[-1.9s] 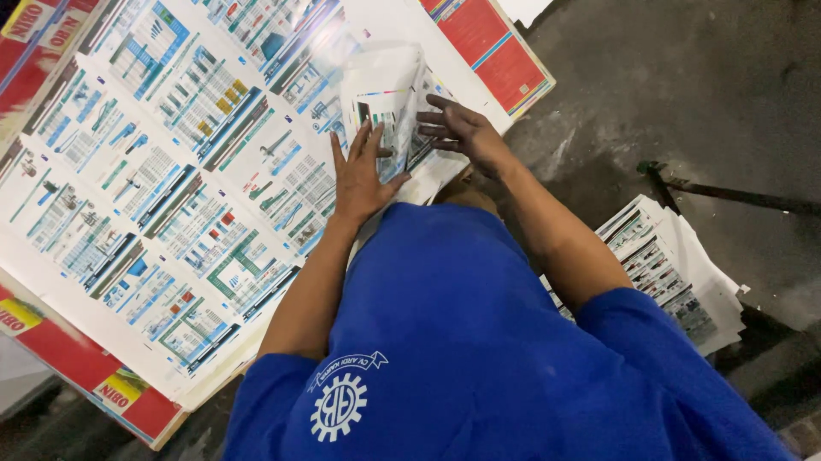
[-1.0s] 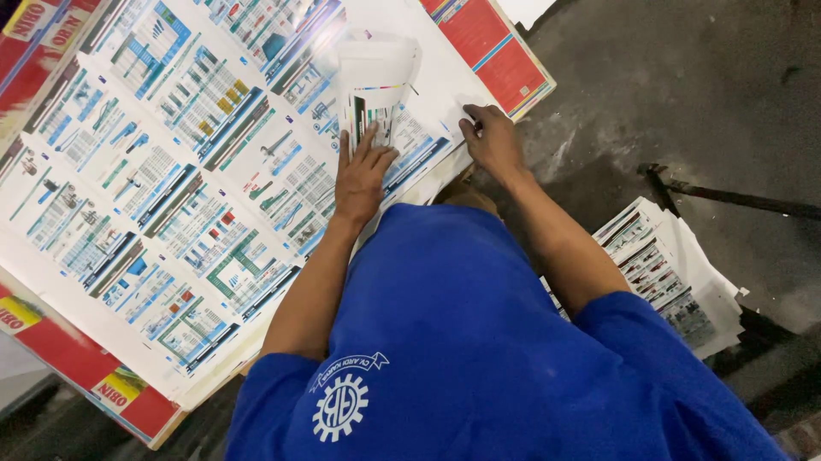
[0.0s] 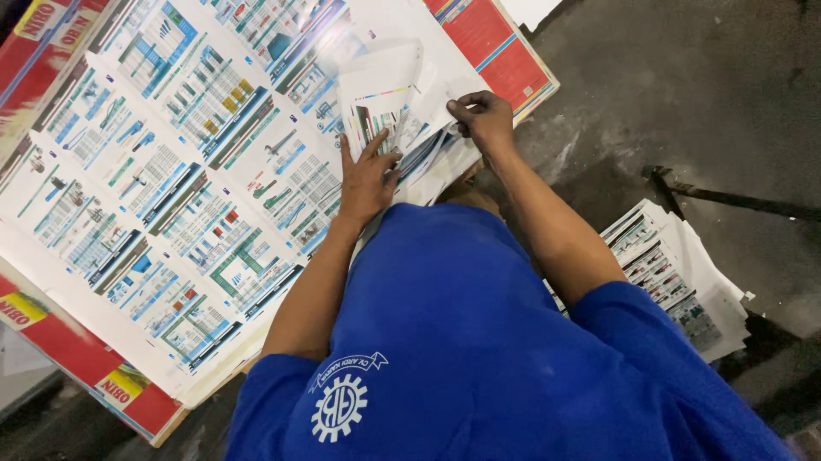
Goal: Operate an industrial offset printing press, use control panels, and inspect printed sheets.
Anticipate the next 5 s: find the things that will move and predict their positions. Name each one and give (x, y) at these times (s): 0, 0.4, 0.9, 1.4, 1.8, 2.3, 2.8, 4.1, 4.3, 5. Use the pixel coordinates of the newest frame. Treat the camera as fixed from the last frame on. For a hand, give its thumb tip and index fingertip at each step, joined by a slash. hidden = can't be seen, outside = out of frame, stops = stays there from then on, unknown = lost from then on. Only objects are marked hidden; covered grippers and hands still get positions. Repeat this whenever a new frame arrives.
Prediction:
left hand: (405, 183)/(400, 159) (399, 175)/(398, 155) (409, 182)/(403, 157) (398, 166)/(400, 152) (401, 168)/(397, 167) (406, 173)/(400, 165) (389, 164)/(390, 139) (406, 192)/(404, 163) (411, 190)/(403, 163) (397, 176)/(395, 174)
right hand: (450, 105)/(459, 105) (461, 117)/(467, 106) (463, 103)/(459, 122) (449, 110)/(457, 122) (443, 104)/(452, 126) (452, 97)/(448, 105) (470, 126)/(471, 111) (461, 119)/(472, 114) (463, 113)/(473, 116) (468, 102)/(474, 106)

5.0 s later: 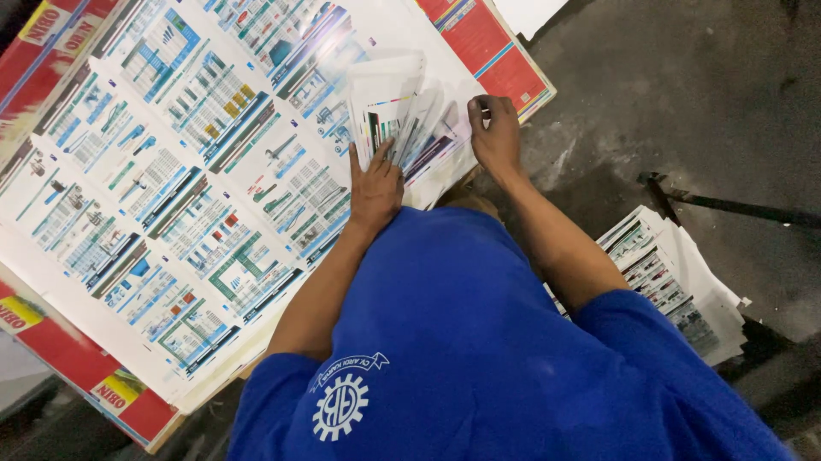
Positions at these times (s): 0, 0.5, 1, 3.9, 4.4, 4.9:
bunch of large printed sheets: (227, 160) (229, 159) (225, 167) hidden (145, 171) (245, 161)
left hand: (398, 178)/(396, 176) (412, 177)/(402, 161) (377, 184)/(384, 146) unknown
right hand: (469, 104)/(475, 109) (417, 155)/(420, 157) (405, 154)/(408, 156) unknown

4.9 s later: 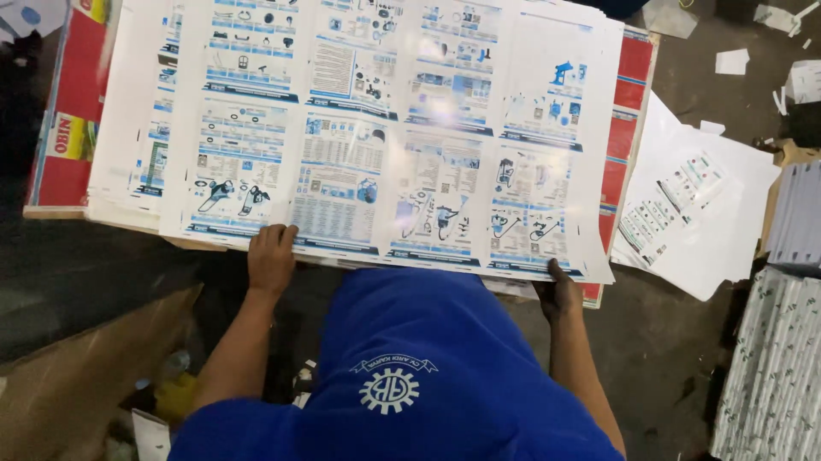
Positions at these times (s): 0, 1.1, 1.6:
bunch of large printed sheets: (391, 125) (390, 123) (423, 132)
left hand: (287, 242)/(294, 225) (427, 240)/(430, 224) (511, 251)/(525, 240)
right hand: (554, 259)/(552, 252) (521, 260)/(519, 254) (537, 261)/(548, 241)

